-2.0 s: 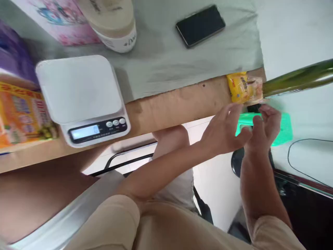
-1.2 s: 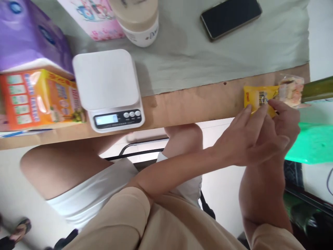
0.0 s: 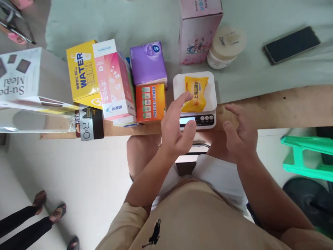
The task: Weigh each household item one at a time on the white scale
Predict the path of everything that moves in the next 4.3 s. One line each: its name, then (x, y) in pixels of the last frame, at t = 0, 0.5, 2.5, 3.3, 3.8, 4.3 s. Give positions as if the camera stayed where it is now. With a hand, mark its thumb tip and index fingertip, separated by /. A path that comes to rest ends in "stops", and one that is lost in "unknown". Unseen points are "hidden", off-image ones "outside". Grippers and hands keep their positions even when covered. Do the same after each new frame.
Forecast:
yellow soap packet: (195, 94) (195, 94) (145, 86) (144, 94) stops
left hand: (194, 119)/(193, 91) (222, 78)/(216, 80) unknown
right hand: (224, 121)/(222, 107) (247, 69)/(236, 58) (156, 98)/(151, 98) (313, 115)/(324, 104) (319, 123)/outside (319, 116)/outside

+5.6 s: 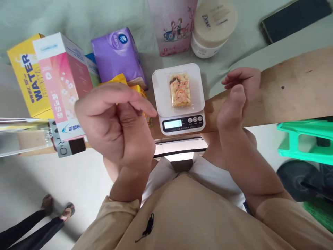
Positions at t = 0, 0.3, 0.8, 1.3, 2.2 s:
clear-wrapped pastry snack: (180, 90) (180, 90) (180, 90) (165, 88) (98, 55)
left hand: (122, 91)/(138, 102) (153, 102)/(153, 132) (196, 136)/(208, 133) (157, 153)/(177, 164) (106, 162)/(136, 179)
right hand: (232, 89)/(223, 78) (228, 91)/(218, 80) (201, 98)/(203, 90) (171, 98)/(175, 74) (86, 26)/(97, 28)

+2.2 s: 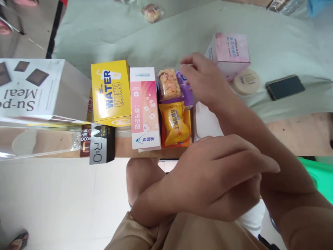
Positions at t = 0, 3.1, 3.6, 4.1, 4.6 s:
left hand: (256, 168)/(282, 181) (223, 131)/(226, 96) (179, 140)/(189, 125) (237, 132)/(231, 133) (248, 131)/(247, 144)

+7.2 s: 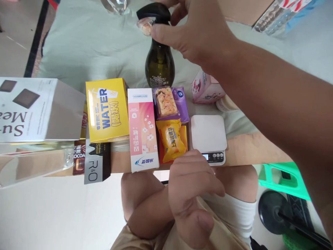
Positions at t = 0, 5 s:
pink drinking-glass box: (207, 88) (259, 136)
left hand: (209, 223)/(222, 203) (245, 183)/(243, 131)

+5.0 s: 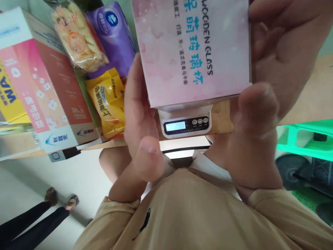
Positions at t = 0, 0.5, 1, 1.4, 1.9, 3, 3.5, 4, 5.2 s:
Dove cream jar: hidden outside outside outside outside outside hidden (191, 63) (183, 67)

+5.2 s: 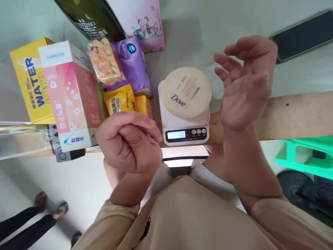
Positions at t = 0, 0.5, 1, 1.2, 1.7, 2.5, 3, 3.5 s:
Dove cream jar: (186, 93) (186, 93) (184, 92) (193, 62) (136, 32) (128, 13) stops
black smartphone: (304, 36) (304, 36) (304, 36) (304, 36) (304, 36) (304, 36) (299, 52) (298, 52)
left hand: (127, 116)/(137, 113) (153, 145)/(162, 152) unknown
right hand: (254, 84)/(231, 49) (232, 91)/(219, 55) (176, 118)/(179, 82) (182, 105)/(202, 52) (156, 72)/(150, 21) unknown

